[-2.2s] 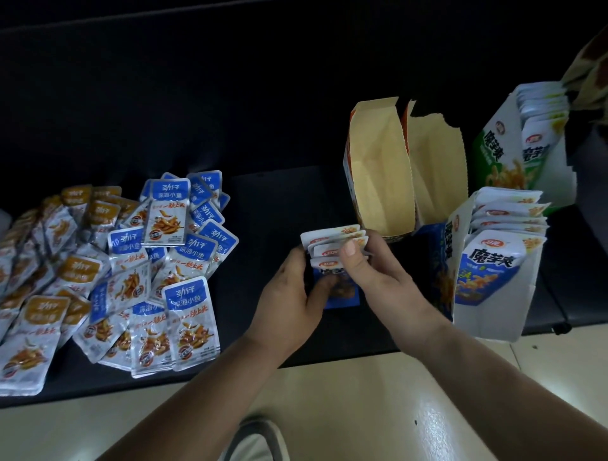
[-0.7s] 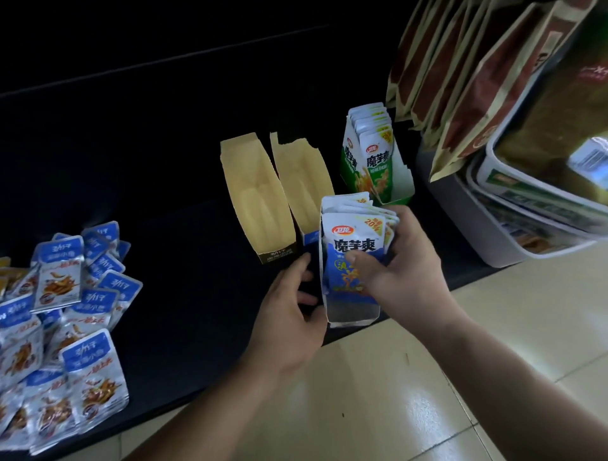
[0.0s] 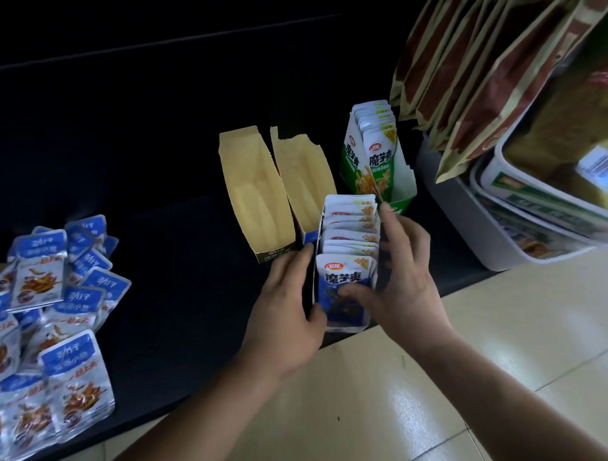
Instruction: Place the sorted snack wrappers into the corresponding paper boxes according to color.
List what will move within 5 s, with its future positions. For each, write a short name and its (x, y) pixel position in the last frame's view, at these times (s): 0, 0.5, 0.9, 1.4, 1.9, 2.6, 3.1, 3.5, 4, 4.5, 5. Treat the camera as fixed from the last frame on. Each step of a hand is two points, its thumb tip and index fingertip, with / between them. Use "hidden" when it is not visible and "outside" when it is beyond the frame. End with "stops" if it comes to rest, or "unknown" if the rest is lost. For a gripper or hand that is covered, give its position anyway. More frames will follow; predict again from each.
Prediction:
stack of blue-and-white konjac snack packets: (344, 285) (351, 286) (359, 289) (368, 263) (359, 237) (352, 185) stops
blue konjac snack display box: (347, 266) (349, 267) (357, 271) (364, 249) (356, 224) (348, 178) stops
open cardboard box with blue front: (304, 183) (304, 183) (304, 183) (304, 183) (304, 183) (304, 183) (301, 199) (306, 273) (177, 360) (159, 311) (166, 303)
open cardboard box with brown front: (257, 194) (257, 194) (257, 194) (257, 194) (257, 194) (257, 194) (250, 192) (243, 197) (243, 197) (259, 195) (252, 213)
left hand: (320, 303)/(314, 243) (334, 270)/(328, 247) (347, 286)/(338, 247) (357, 259)/(355, 236) (326, 248)/(319, 225) (261, 260)/(254, 236) (254, 251)/(251, 250) (295, 296)/(291, 288) (137, 392)/(145, 391) (138, 344)/(140, 340) (141, 341)/(135, 321)
right hand: (343, 291)/(378, 211) (365, 277)/(364, 253) (372, 289)/(376, 290) (380, 254)/(390, 247) (373, 254)/(390, 272) (336, 257)/(344, 232) (299, 255)/(311, 254) (303, 354)/(320, 348) (217, 440)/(183, 352) (211, 278)/(218, 247) (242, 292)/(260, 278)

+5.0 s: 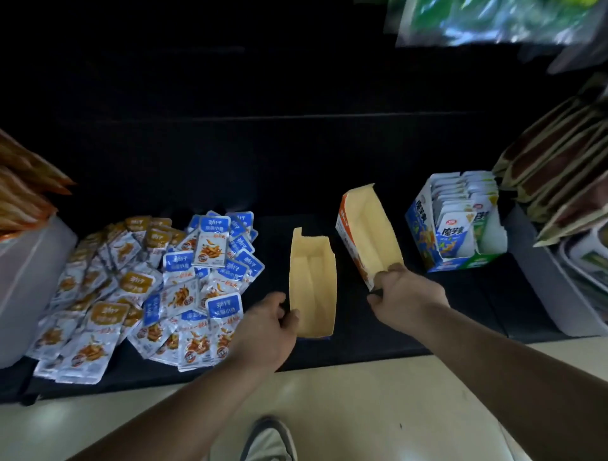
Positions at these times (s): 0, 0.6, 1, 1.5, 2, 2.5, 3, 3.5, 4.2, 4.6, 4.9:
stack of blue-topped fish snack packets: hidden hidden hidden hidden hidden hidden (207, 317) (213, 300) (227, 287) (238, 284) (241, 279)
left hand: (297, 307)/(286, 293) (259, 383)/(251, 343) (175, 382)/(174, 351) (204, 342)/(200, 312) (164, 326)/(158, 292) (171, 325)/(165, 298) (186, 310)/(187, 303) (191, 316)/(160, 292) (217, 285)/(209, 294) (230, 282)/(230, 272) (237, 275)/(233, 257)
right hand: (370, 291)/(378, 286) (316, 370)/(333, 404) (199, 365)/(209, 374) (210, 327)/(226, 327) (198, 316)/(221, 308) (212, 322)/(221, 302) (210, 330)/(228, 292) (230, 293)/(244, 268) (248, 276)/(245, 269) (240, 285)/(258, 253) (245, 294)/(257, 252)

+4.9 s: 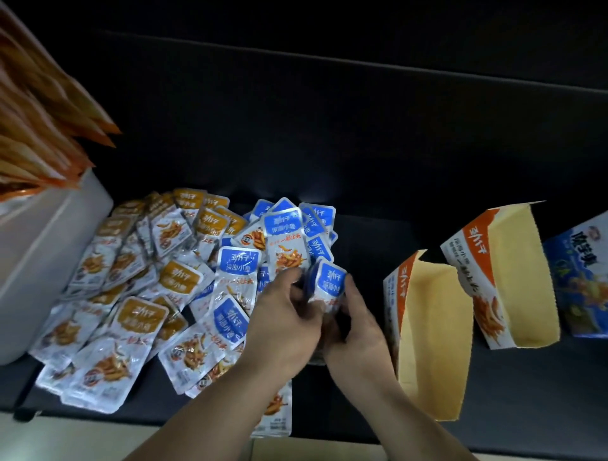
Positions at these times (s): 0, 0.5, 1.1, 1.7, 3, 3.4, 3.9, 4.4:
open cardboard box with blue front: (429, 335) (429, 335) (429, 335) (429, 335) (419, 354) (430, 356) (432, 339) (425, 333)
stack of blue-topped fish snack packets: (323, 304) (313, 310) (332, 302) (412, 313) (427, 291) (432, 300) (423, 282) (423, 279)
left hand: (321, 298)/(318, 272) (303, 305)/(307, 264) (316, 315)/(323, 294) (427, 341)/(441, 255) (379, 340)/(399, 304) (401, 349)/(409, 308) (404, 335)/(415, 302) (398, 330)/(402, 296)
right hand: (324, 324)/(348, 269) (328, 296)/(360, 252) (333, 305)/(343, 245) (414, 328)/(457, 246) (427, 303)/(447, 264) (435, 315)/(459, 266) (435, 288)/(447, 267) (451, 283)/(450, 272)

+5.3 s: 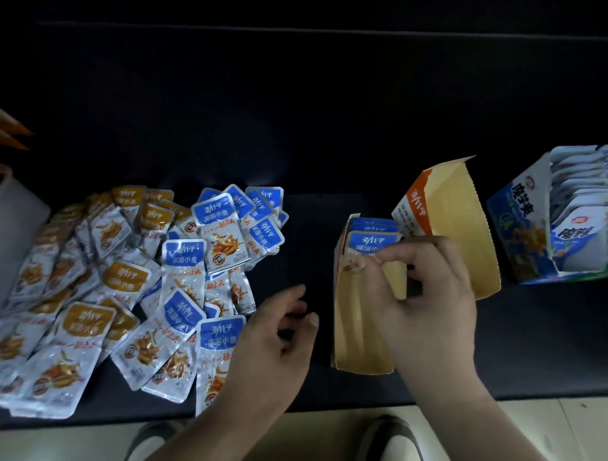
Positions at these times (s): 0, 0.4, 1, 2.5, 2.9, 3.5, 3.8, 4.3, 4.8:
stack of blue-topped fish snack packets: hidden (213, 356) (220, 330) (218, 334) (220, 331) (232, 317) (224, 318) (261, 321) (254, 309)
left hand: (314, 316)/(306, 282) (193, 349)/(170, 299) (202, 351)/(195, 313) (189, 326)/(177, 328) (209, 321)/(180, 300) (226, 310)/(226, 276) (207, 304)/(210, 264) (196, 342)/(192, 293) (187, 323)/(224, 314)
right hand: (362, 260)/(377, 257) (200, 387)/(211, 337) (229, 347)/(236, 289) (232, 339)/(246, 287) (226, 337)/(247, 287) (245, 342)/(247, 293) (232, 308)/(238, 265) (262, 320)/(263, 282) (258, 313)/(254, 281)

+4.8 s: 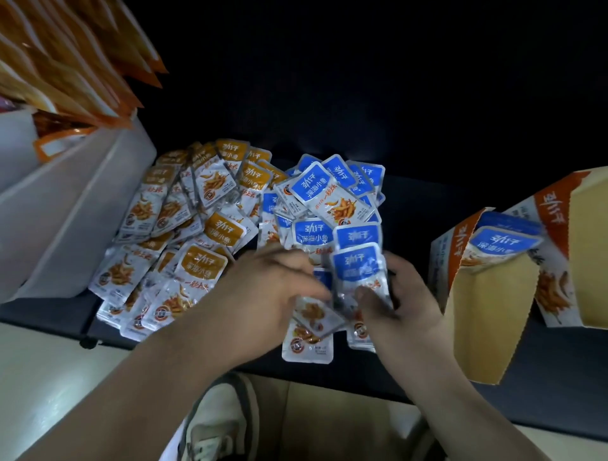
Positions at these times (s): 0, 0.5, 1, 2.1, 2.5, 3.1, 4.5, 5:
open cardboard box with blue front: (485, 297) (485, 297) (485, 297) (485, 297) (485, 297) (485, 297) (485, 297) (469, 301)
stack of blue-topped fish snack packets: (361, 287) (349, 304) (342, 303) (482, 293) (581, 287) (578, 296) (594, 306) (516, 273)
left hand: (292, 287)/(333, 286) (330, 267)/(344, 235) (312, 305)/(305, 288) unknown
right hand: (364, 292)/(367, 258) (347, 312)/(345, 268) (363, 311)/(375, 250) unknown

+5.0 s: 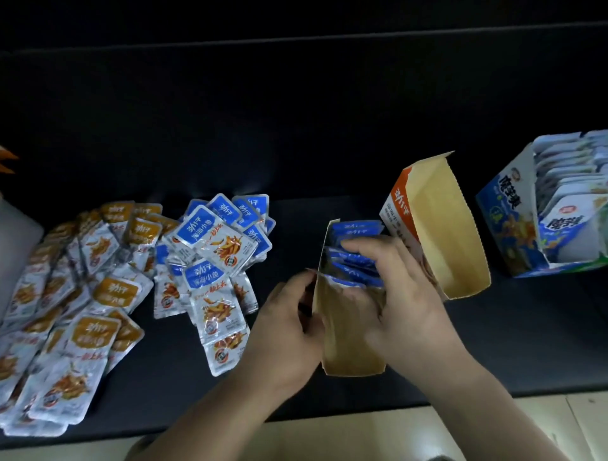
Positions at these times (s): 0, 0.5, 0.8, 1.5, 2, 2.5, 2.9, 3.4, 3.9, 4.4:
stack of blue-topped fish snack packets: hidden (216, 309) (216, 309) (216, 309) (222, 310) (230, 329) (236, 323) (236, 321) (224, 304) (258, 276)
left hand: (322, 313)/(331, 273) (338, 293)/(327, 255) (339, 276)/(331, 258) (213, 329)/(204, 295) (219, 319)/(197, 264) (216, 358)/(188, 296) (219, 342)/(192, 296) (223, 334)/(221, 301) (204, 316)/(192, 269) (257, 314)/(239, 259)
right hand: (350, 294)/(347, 245) (365, 301)/(375, 272) (373, 285)/(375, 272) (225, 317)/(223, 291) (181, 256)/(196, 215) (246, 301)/(243, 255) (244, 317)/(264, 268) (235, 322)/(249, 269) (227, 305)/(245, 248) (252, 296)/(247, 244)

